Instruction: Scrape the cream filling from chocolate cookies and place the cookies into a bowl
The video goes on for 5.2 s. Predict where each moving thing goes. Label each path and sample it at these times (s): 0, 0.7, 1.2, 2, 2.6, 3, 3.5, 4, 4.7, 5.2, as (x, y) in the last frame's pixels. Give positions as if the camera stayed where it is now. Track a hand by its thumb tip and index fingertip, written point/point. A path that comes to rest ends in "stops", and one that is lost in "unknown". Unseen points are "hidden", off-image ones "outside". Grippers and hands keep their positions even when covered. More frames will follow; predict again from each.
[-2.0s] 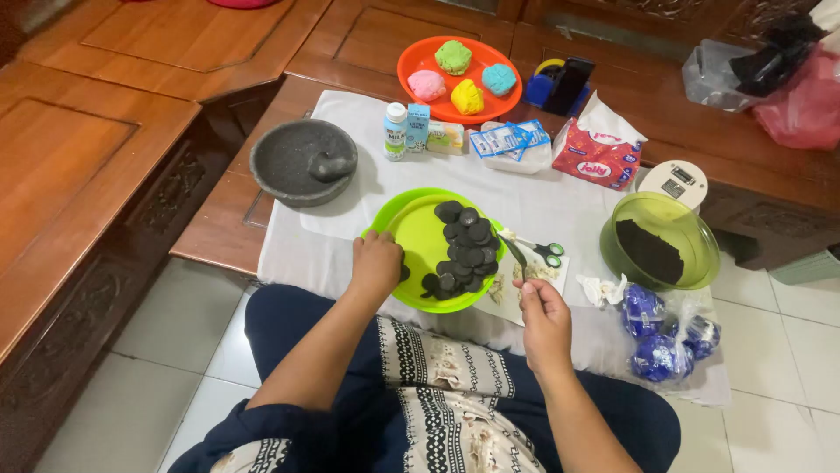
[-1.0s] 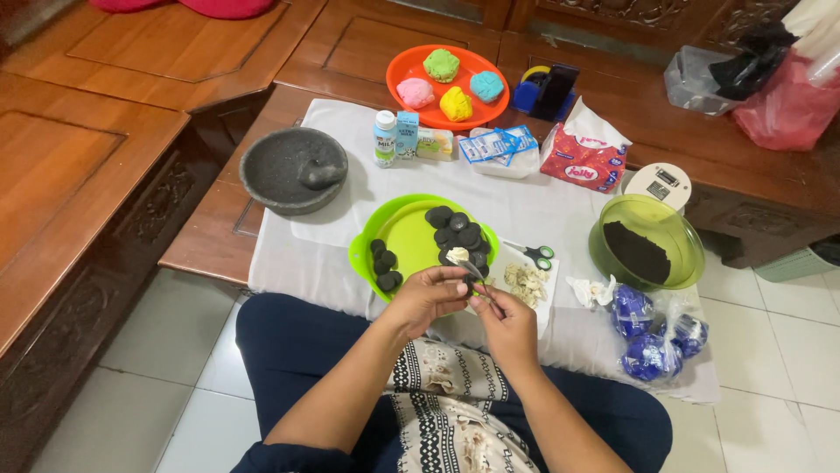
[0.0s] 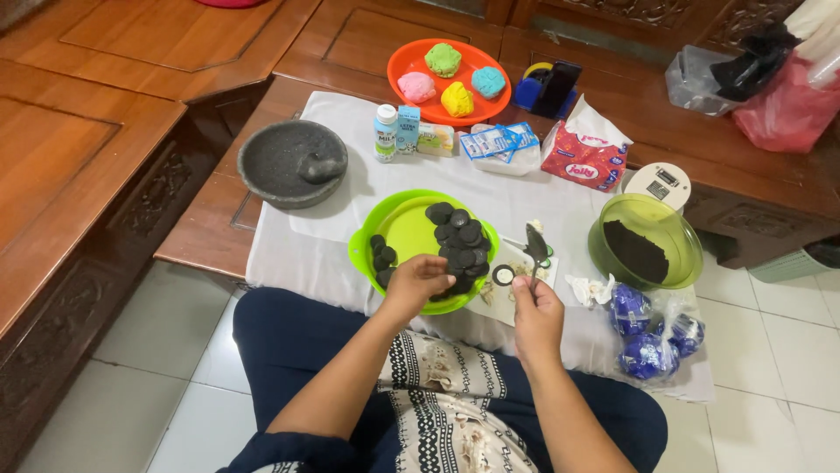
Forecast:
metal spoon: (535, 260) (513, 260) (491, 259) (471, 268) (471, 269) (480, 263) (514, 265) (531, 282) (533, 292) (526, 300)
chocolate cookie half with cream: (503, 275) (486, 280) (471, 282) (446, 255) (446, 250) (458, 258) (479, 277) (522, 267) (520, 264) hidden
left hand: (454, 283)/(446, 263) (474, 286)/(477, 263) (469, 293)/(467, 266) (455, 268)/(443, 244) (452, 262)/(442, 239) (463, 277)/(457, 252) (480, 284)/(475, 268) (524, 274)/(518, 266) (525, 271)/(519, 265) (504, 272)/(505, 273)
right hand: (517, 283)/(514, 283) (496, 282)/(496, 286) (484, 281)/(477, 291) (482, 294)/(469, 297) (483, 296)/(468, 298) (490, 288)/(476, 288) (527, 286)/(519, 299) (540, 295)/(529, 303) (547, 309)/(537, 315) (537, 313)/(530, 320)

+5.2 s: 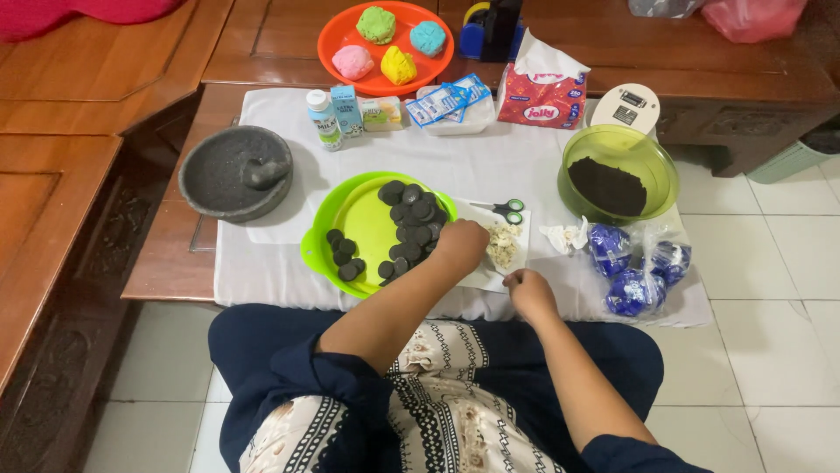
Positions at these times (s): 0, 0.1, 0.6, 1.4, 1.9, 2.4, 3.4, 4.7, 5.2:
metal spoon: (496, 268) (496, 269) (497, 269) (488, 269) (488, 266) (487, 264) (496, 250) (411, 259) (460, 233)
chocolate cookie half with cream: hidden hidden hidden (439, 250) (436, 252) (423, 245) hidden hidden hidden
chocolate cookie half with cream: hidden hidden hidden hidden hidden hidden hidden (412, 271) (427, 258)
left hand: (468, 244)/(469, 245) (468, 242)/(471, 244) (467, 244)/(471, 247) (437, 263)/(436, 242) (435, 267)/(433, 246) (421, 250)/(419, 238) (354, 226)/(353, 218) (410, 275)/(406, 261) (401, 276)/(407, 254)
right hand: (508, 280)/(504, 287) (507, 282)/(508, 286) (508, 282)/(508, 283) (504, 305)/(502, 281) (503, 297)/(497, 285) (498, 294)/(493, 281) (507, 278)/(492, 272) (412, 285)/(414, 274) (439, 259)/(440, 257)

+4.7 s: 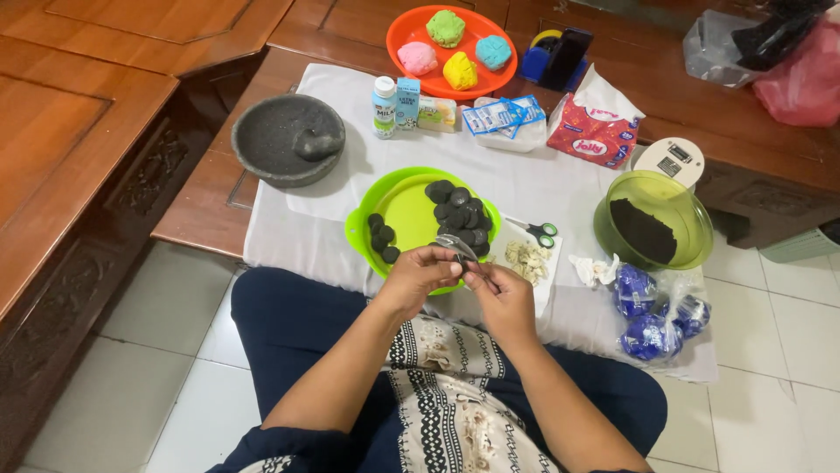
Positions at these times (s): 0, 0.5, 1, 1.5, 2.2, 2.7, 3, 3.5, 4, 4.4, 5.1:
metal spoon: (467, 254) (520, 238) (473, 262) (478, 260) (540, 250) (514, 241) (492, 249) (475, 254) (477, 252) (480, 253) (486, 253)
plain chocolate cookie half: (459, 263) (461, 264) (442, 242) (455, 251) (438, 234) (431, 227) hidden hidden hidden hidden hidden
chocolate cookie half with cream: (463, 265) (482, 255) (462, 296) (463, 292) (499, 275) (481, 268) (453, 238) (445, 234) (457, 241) (463, 244) (465, 243)
left hand: (460, 268)/(456, 255) (455, 267)/(462, 248) (444, 255)/(437, 229) (460, 266)/(451, 239) (436, 239)/(433, 224) (476, 282)/(477, 252) (457, 250)/(447, 224) (453, 248)/(440, 221) (466, 257)/(455, 233) stops
right hand: (463, 278)/(467, 268) (495, 259)/(495, 258) (470, 297)/(471, 296) (473, 294)/(474, 294) (512, 276)/(515, 278) (491, 263)/(494, 268) (501, 272)/(484, 273) (490, 285)/(478, 282) (491, 281)/(478, 280) (495, 281)/(480, 281) (500, 282)/(485, 281)

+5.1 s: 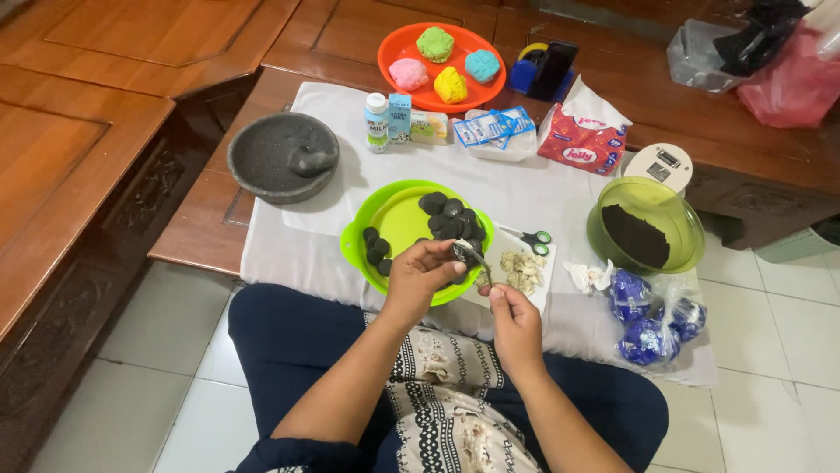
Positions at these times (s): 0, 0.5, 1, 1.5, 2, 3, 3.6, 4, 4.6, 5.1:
metal spoon: (482, 261) (489, 258) (497, 255) (490, 258) (493, 258) (516, 261) (520, 256) (475, 257) (504, 251) (509, 226)
chocolate cookie half with cream: (461, 252) (468, 268) (461, 264) (464, 267) (461, 272) hidden hidden hidden hidden hidden
plain chocolate cookie half: hidden hidden hidden hidden hidden hidden hidden (465, 276) (472, 268) (480, 244)
chocolate cookie half with cream: hidden hidden hidden hidden hidden hidden hidden (461, 273) (455, 276) (443, 272)
left hand: (466, 269)/(455, 243) (477, 284)/(467, 258) (468, 280)/(457, 254) (464, 277)/(462, 240) (459, 280)/(464, 246) (384, 241)/(390, 238) (439, 245)/(431, 231) (461, 282)/(456, 267) (451, 280)/(453, 268) (438, 276)/(442, 261)
right hand: (496, 290)/(482, 289) (502, 286)/(491, 282) (509, 288)/(496, 286) (502, 288)/(490, 285) (506, 286)/(492, 286) (525, 291)/(509, 289) (526, 285)/(505, 280) (460, 291)/(465, 278) (483, 273)/(483, 271) (489, 244)/(490, 248)

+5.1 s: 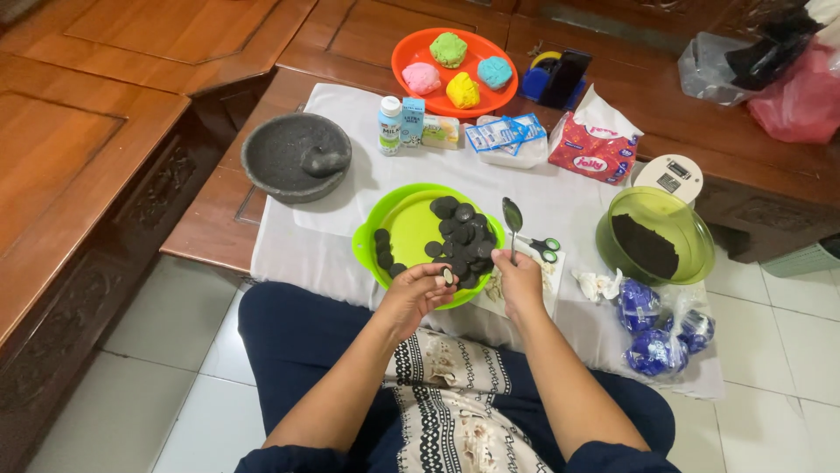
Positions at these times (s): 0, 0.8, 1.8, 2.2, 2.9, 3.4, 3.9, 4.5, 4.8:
metal spoon: (513, 233) (463, 277) (474, 276) (504, 270) (505, 271) (478, 263) (472, 270) (512, 253) (513, 251)
chocolate cookie half with cream: (449, 276) (438, 259) (451, 264) (445, 277) (446, 280) hidden hidden hidden hidden
plain chocolate cookie half: hidden hidden hidden hidden hidden (442, 271) (460, 279) (462, 284) (460, 291)
chocolate cookie half with cream: hidden hidden hidden hidden hidden (444, 271) (464, 281) (477, 275) (479, 275)
left hand: (443, 280)/(447, 265) (442, 272)/(431, 248) (461, 275)/(451, 249) (451, 290)/(444, 272) (391, 265)/(395, 263) (445, 270)/(441, 255) (462, 294)/(454, 267) (462, 301)/(458, 261) (458, 306)/(455, 255)
right hand: (493, 250)/(494, 254) (481, 304)/(468, 302) (489, 308)/(475, 307) (510, 299)/(497, 297) (511, 299)/(498, 295) (486, 288)/(470, 286) (463, 296)/(465, 287) (492, 277)/(488, 272) (492, 276)/(490, 273)

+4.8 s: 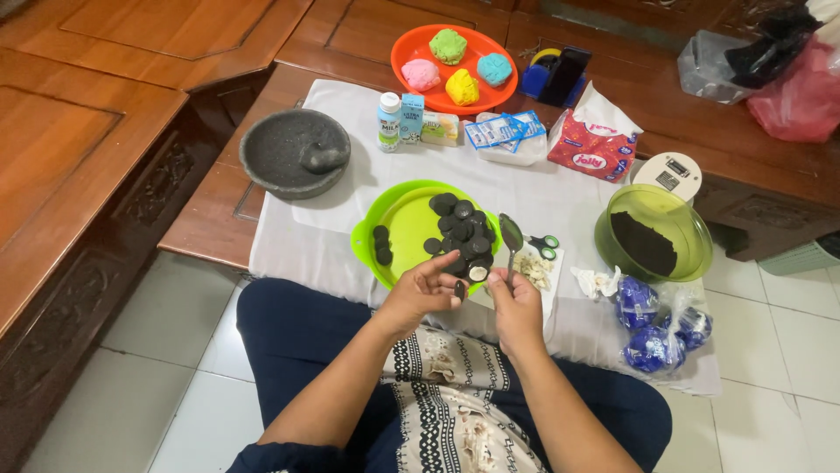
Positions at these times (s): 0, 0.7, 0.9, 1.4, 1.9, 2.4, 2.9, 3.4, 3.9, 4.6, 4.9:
metal spoon: (512, 250) (486, 258) (475, 264) (480, 261) (513, 253) (489, 254) (465, 265) (465, 265) (499, 262) (533, 274) (530, 282)
plain chocolate cookie half: (459, 289) (454, 286) (443, 257) (448, 253) hidden hidden hidden hidden hidden hidden hidden
chocolate cookie half with cream: (478, 273) (468, 292) (459, 302) (462, 300) (486, 277) (467, 271) (436, 243) (440, 249) (478, 262) (525, 267) (520, 263)
left hand: (457, 304)/(454, 253) (447, 293)/(456, 241) (441, 268)/(435, 236) (448, 266)/(438, 245) (461, 276)/(462, 254) (469, 286)/(467, 256) (446, 258)/(430, 235) (450, 258)/(439, 239) (476, 275)/(470, 262) (527, 267)/(523, 262) (526, 264)/(521, 261)
right hand: (492, 274)/(489, 272) (481, 290)/(477, 293) (473, 300)/(470, 300) (476, 300)/(473, 299) (493, 280)/(495, 282) (486, 275)/(476, 282) (478, 291)/(464, 292) (478, 290)/(464, 291) (512, 284)/(503, 293) (548, 296)/(537, 306) (547, 307)/(537, 317)

